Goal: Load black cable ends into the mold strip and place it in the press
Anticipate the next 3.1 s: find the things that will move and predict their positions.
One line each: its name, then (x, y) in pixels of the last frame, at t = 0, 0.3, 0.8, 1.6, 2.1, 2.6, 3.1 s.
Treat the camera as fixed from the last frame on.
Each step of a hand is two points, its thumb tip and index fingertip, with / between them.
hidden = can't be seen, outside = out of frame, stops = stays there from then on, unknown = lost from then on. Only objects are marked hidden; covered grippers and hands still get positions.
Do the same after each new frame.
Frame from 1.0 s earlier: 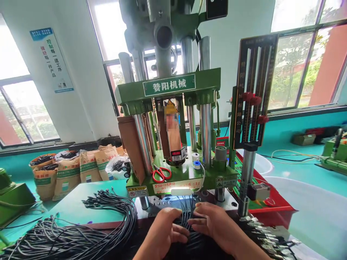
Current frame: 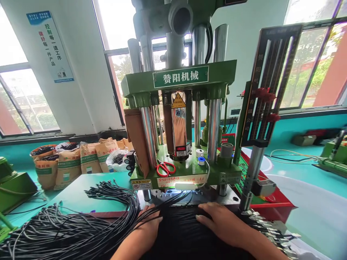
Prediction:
large bundle of black cables with metal plugs: (183, 230) (183, 231) (182, 235) (181, 238) (184, 241) (181, 239) (191, 234)
left hand: (163, 219)/(165, 217) (161, 218)/(166, 217) (166, 214)/(166, 208) (169, 212)/(169, 213) (168, 210)/(171, 210) (164, 208)/(168, 209) (168, 211)/(169, 218)
right hand: (200, 218)/(199, 211) (199, 215)/(203, 223) (188, 211)/(188, 213) unknown

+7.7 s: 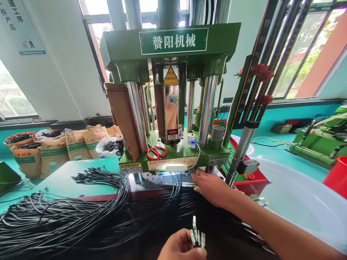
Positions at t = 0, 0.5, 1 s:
metal mold strip: (176, 185) (187, 199) (204, 220)

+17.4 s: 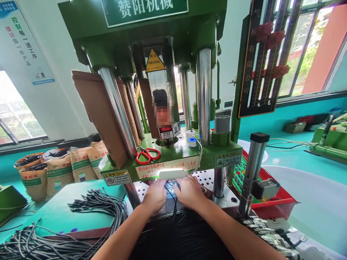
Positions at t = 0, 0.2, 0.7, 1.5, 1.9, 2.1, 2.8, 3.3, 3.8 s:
small bunch of black cables with metal plugs: (175, 201) (174, 204) (180, 202) (182, 205) (174, 206) (175, 208) (183, 201) (186, 201) (180, 198)
left hand: (163, 190)/(170, 180) (167, 190)/(173, 180) (170, 183)/(174, 183) (175, 186)/(175, 180) (173, 185)/(173, 179) (173, 186)/(174, 179) (174, 185)/(178, 180) (180, 184)/(181, 180) (171, 186)/(173, 178)
right hand: (175, 185)/(175, 183) (174, 186)/(173, 182) (180, 184)/(176, 183) (181, 196)/(179, 196) (172, 197)/(173, 198) (174, 200)/(174, 200) (185, 179)/(185, 180) (185, 180)/(184, 182) (179, 182)/(178, 178)

